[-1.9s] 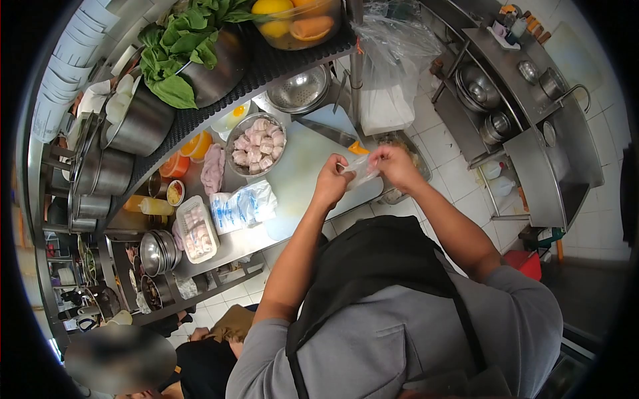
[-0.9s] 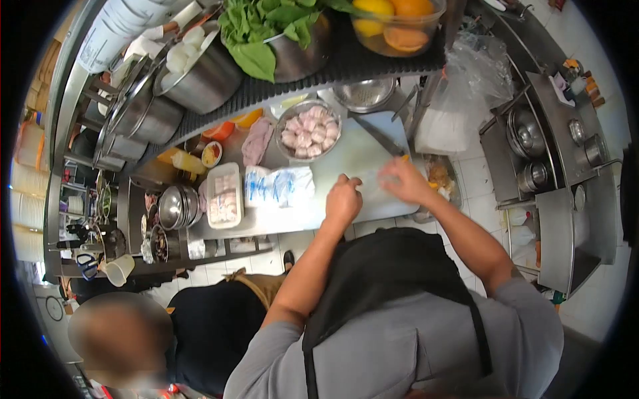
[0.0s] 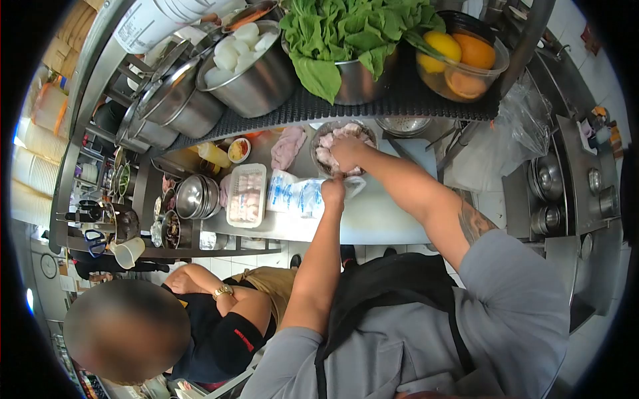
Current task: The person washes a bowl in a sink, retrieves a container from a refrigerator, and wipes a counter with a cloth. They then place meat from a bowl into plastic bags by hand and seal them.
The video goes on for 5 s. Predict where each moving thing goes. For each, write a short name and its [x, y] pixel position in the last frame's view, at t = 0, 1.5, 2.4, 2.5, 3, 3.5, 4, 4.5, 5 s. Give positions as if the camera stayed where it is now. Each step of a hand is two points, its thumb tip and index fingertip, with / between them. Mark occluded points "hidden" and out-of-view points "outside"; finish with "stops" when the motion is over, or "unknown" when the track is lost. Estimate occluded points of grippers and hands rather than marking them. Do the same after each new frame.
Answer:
small clear plastic bag: [351, 187] [419, 217] [408, 205] [408, 206] [400, 211] [398, 209] [411, 210] [407, 210] [405, 208]
left hand: [338, 173]/[340, 184] [419, 225]/[421, 212] [411, 226]/[409, 215] [413, 227]/[412, 214] [393, 225]/[391, 217] [396, 228]/[384, 216] [412, 231]/[403, 223] [400, 232]/[394, 224] [397, 231]/[389, 223]
right hand: [341, 171]/[337, 154] [422, 216]/[420, 212] [412, 212]/[415, 205] [412, 211]/[415, 203] [409, 208]/[406, 203] [405, 215]/[414, 202] [412, 211]/[408, 192] stops

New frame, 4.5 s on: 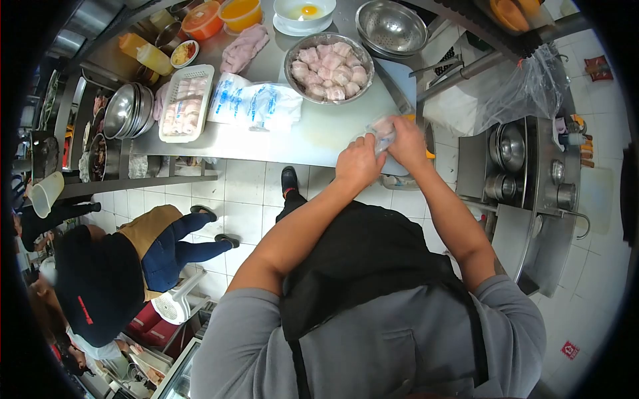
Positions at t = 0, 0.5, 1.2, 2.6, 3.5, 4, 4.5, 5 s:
small clear plastic bag: [380, 135] [377, 133] [374, 142] [374, 142] [371, 135] [370, 134] [372, 129] [363, 131]
raw meat piece: hidden hidden [331, 93] [409, 133] [365, 135] [366, 132] [366, 128] [361, 129]
left hand: [376, 155]/[370, 146] [370, 155]/[362, 145] [274, 159]/[267, 152] [365, 134]/[357, 123] [368, 157]/[363, 148] [367, 160]/[368, 147] [312, 146]/[310, 136] [250, 149]/[247, 143]
right hand: [389, 134]/[391, 119] [386, 133]/[388, 117] [343, 97]/[333, 91] [413, 134]/[411, 125] [372, 150]/[380, 136] [376, 146]/[384, 141] [388, 123]/[391, 115] [337, 76]/[348, 64]

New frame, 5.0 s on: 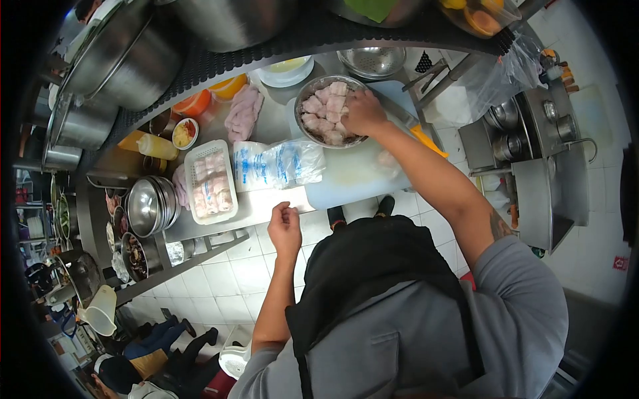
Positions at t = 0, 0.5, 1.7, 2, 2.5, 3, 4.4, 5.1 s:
raw meat piece: hidden [366, 115] [382, 163] [379, 165] [379, 166] [377, 153] stops
left hand: [295, 209]/[290, 204] [311, 196]/[306, 190] [387, 189]/[385, 186] [392, 195]/[391, 192] [389, 196]/[384, 191] [388, 200]/[383, 198] [387, 180]/[387, 172] [399, 176]/[395, 165]
right hand: [346, 117]/[350, 102] [369, 116]/[368, 107] [388, 176]/[391, 169] [388, 177]/[394, 174] [391, 189]/[391, 187] [384, 188]/[388, 185] [406, 173]/[407, 166] [414, 156]/[413, 150]

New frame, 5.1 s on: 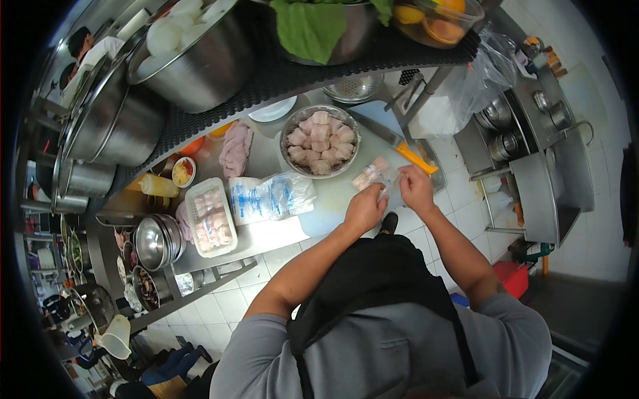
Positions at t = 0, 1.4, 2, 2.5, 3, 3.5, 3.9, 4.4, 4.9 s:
small clear plastic bag: [377, 179] [370, 185] [382, 182] [396, 182] [397, 183] [378, 181] [379, 185] [376, 188] [375, 187]
raw meat piece: [380, 164] hidden [390, 167] [402, 170] [401, 169] [390, 167] [392, 171] stops
raw meat piece: [370, 173] [370, 175] [377, 175] [392, 179] [382, 176] [374, 173] [376, 176] stops
raw meat piece: [359, 182] [357, 186] [370, 183] [382, 188] [375, 186] [369, 185] [369, 187] [365, 190] [362, 186]
raw meat piece: hidden [321, 123] [409, 180] [415, 188] [420, 196] [373, 187] [375, 191] [372, 199] [369, 197]
left hand: [386, 198]/[381, 188] [306, 229]/[304, 225] [386, 204]/[374, 195] [422, 192]/[417, 186] [396, 187]/[389, 186] [390, 212]/[382, 213] [396, 218]/[394, 215] [395, 223]/[393, 221] [393, 224]/[390, 222]
right hand: [399, 176]/[398, 170] [327, 134]/[317, 120] [414, 183]/[406, 166] [429, 205]/[423, 180] [429, 199]/[428, 193] [385, 189]/[385, 185] [387, 199]/[387, 192] [388, 208]/[385, 201] [387, 206]/[385, 200]

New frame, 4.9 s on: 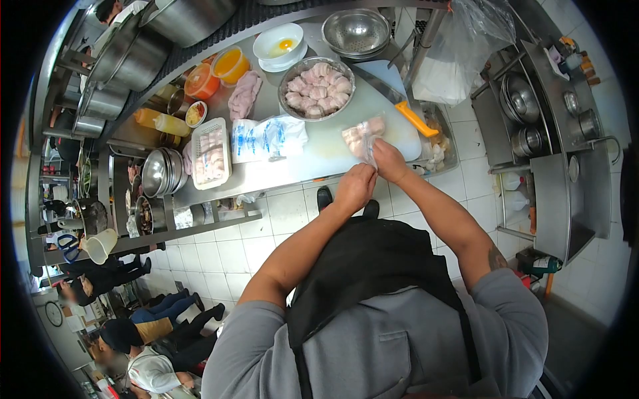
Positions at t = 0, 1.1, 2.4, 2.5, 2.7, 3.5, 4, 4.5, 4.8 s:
raw meat piece: hidden hidden hidden [340, 74] [376, 87] [383, 152] [379, 145] hidden hidden
left hand: [375, 177]/[373, 174] [354, 161]/[345, 146] [250, 169]/[247, 164] [256, 164]/[252, 159] [294, 144]/[292, 136] [370, 157]/[368, 153] [370, 167]/[375, 160] [347, 142]/[345, 129] [316, 155]/[317, 145]
right hand: [374, 159]/[373, 152] [402, 144]/[409, 138] [335, 83]/[339, 74] [335, 76]/[336, 70] [380, 81]/[377, 76] [380, 157]/[388, 150] [376, 150]/[383, 144] [374, 152]/[383, 148] [393, 159]/[396, 150]

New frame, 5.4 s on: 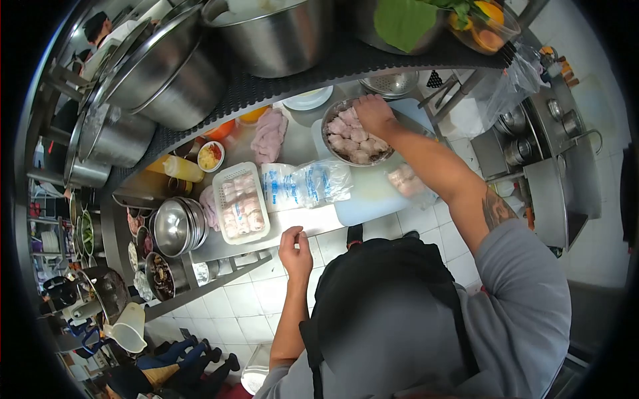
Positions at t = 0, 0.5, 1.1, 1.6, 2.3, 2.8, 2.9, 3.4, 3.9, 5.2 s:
raw meat piece: hidden hidden [429, 164] [427, 165] [425, 165] [421, 163] [420, 163] [419, 162] [417, 160] hidden
raw meat piece: hidden [363, 103] [461, 162] [443, 196] hidden hidden hidden hidden hidden hidden
left hand: [303, 233]/[302, 228] [299, 229]/[299, 225] [407, 186]/[403, 176] [431, 170]/[426, 167] [451, 193]/[456, 186] [452, 196]/[453, 192] [451, 197]/[453, 192] [456, 196]/[456, 193] [456, 197]/[456, 194] [435, 186]/[429, 182]
right hand: [363, 111]/[360, 106] [363, 111]/[366, 100] [461, 162]/[459, 154] [440, 201]/[443, 191] [428, 189]/[430, 186] [429, 181]/[430, 179] [430, 182]/[432, 177] [436, 185]/[437, 176] [432, 186]/[433, 176] [457, 175]/[454, 171]

